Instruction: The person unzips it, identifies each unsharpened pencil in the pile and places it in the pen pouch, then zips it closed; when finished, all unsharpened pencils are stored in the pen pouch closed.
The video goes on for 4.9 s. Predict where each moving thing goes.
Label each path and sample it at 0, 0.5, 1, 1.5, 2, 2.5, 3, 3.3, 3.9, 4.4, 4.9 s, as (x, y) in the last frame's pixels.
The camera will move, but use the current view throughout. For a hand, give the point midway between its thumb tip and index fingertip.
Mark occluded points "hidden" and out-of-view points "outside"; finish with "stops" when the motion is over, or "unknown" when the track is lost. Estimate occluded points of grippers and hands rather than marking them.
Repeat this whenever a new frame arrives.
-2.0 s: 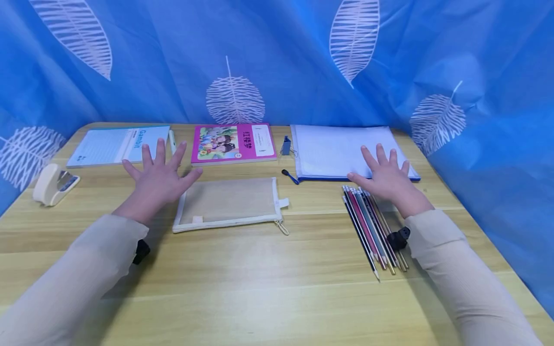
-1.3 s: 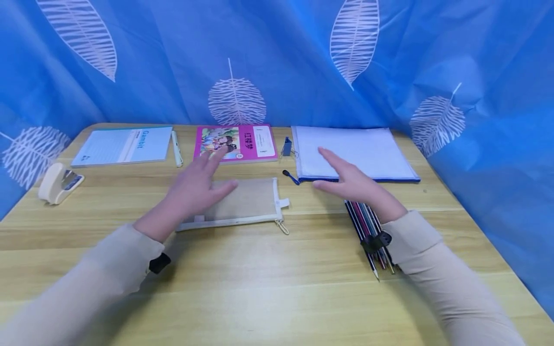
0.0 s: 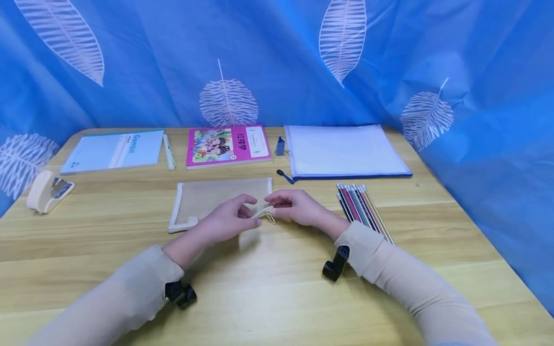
left hand: (258, 214) (264, 215) (263, 212) (264, 213) (261, 209) (260, 202) (260, 198) (260, 199) (218, 218) (158, 223) (166, 209)

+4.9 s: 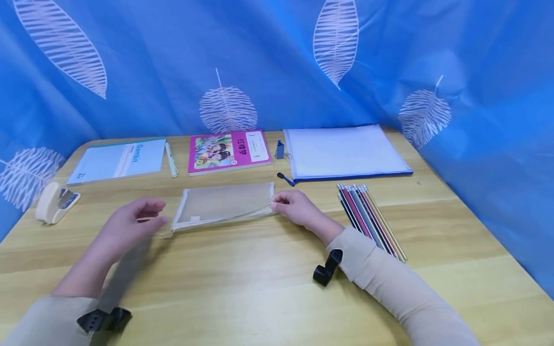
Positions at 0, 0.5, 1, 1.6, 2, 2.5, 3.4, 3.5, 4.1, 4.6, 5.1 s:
beige mesh pen pouch: (225, 206) (231, 203) (226, 204) (223, 205) (226, 204) (227, 204) (234, 206) (235, 207) (238, 205) (235, 205) (232, 206)
yellow unsharpened pencil: (385, 222) (385, 222) (385, 222) (385, 222) (389, 222) (395, 200) (257, 207) (258, 204) (248, 204) hidden hidden
left hand: (169, 214) (215, 223) (212, 220) (212, 212) (213, 210) (214, 210) (230, 213) (230, 212) (235, 210) (228, 208) (224, 209)
right hand: (271, 207) (272, 207) (308, 192) (383, 208) (384, 212) (394, 192) (264, 198) (265, 196) (250, 206) (294, 195) (379, 199)

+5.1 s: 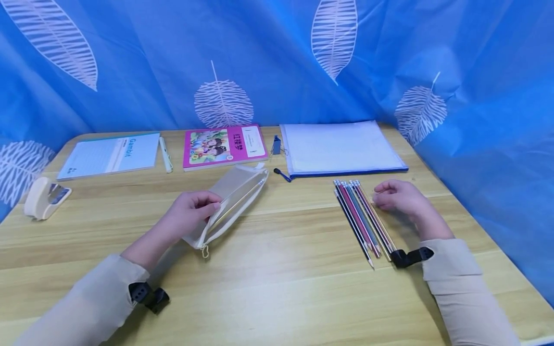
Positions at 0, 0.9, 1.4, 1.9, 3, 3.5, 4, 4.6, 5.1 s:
yellow unsharpened pencil: (377, 218) (390, 207) (356, 181) (281, 186) hidden hidden hidden hidden hidden
black striped pencil: hidden hidden hidden hidden hidden (371, 219) (369, 218) (369, 207) (313, 184)
right hand: (375, 196) (384, 192) (363, 167) (290, 181) (290, 195) (362, 195) (364, 203) (364, 195) (320, 177)

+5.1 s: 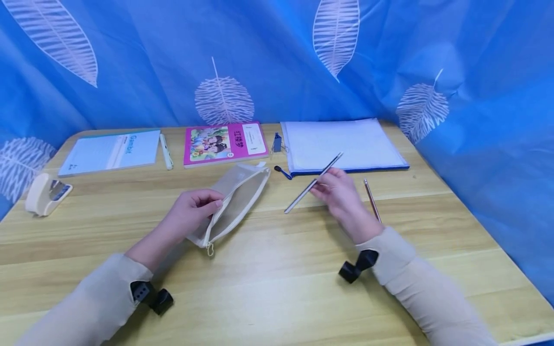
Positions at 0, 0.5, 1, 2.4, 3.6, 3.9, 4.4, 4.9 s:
black striped pencil: (313, 183) (245, 201) hidden hidden hidden hidden hidden hidden
yellow unsharpened pencil: (365, 218) (365, 218) (365, 218) (365, 215) (251, 198) hidden hidden hidden
right hand: (321, 175) (250, 196) (255, 202) (361, 202) (258, 190) (237, 209) (281, 196) (342, 198)

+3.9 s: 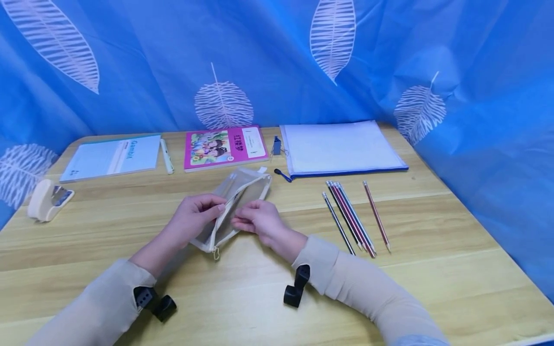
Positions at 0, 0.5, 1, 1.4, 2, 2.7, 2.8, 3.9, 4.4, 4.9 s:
pink unsharpened pencil: (354, 220) (354, 220) (354, 220) (360, 220) (365, 219) (333, 191) (322, 193) hidden hidden hidden
left hand: (223, 206) (222, 206) (221, 206) (220, 206) (221, 206) (221, 206) (221, 206) (223, 204) (220, 193) (223, 194)
right hand: (237, 211) (280, 198) (341, 199) (350, 210) (352, 209) (335, 183) (324, 184) (237, 212) (224, 252) (222, 241)

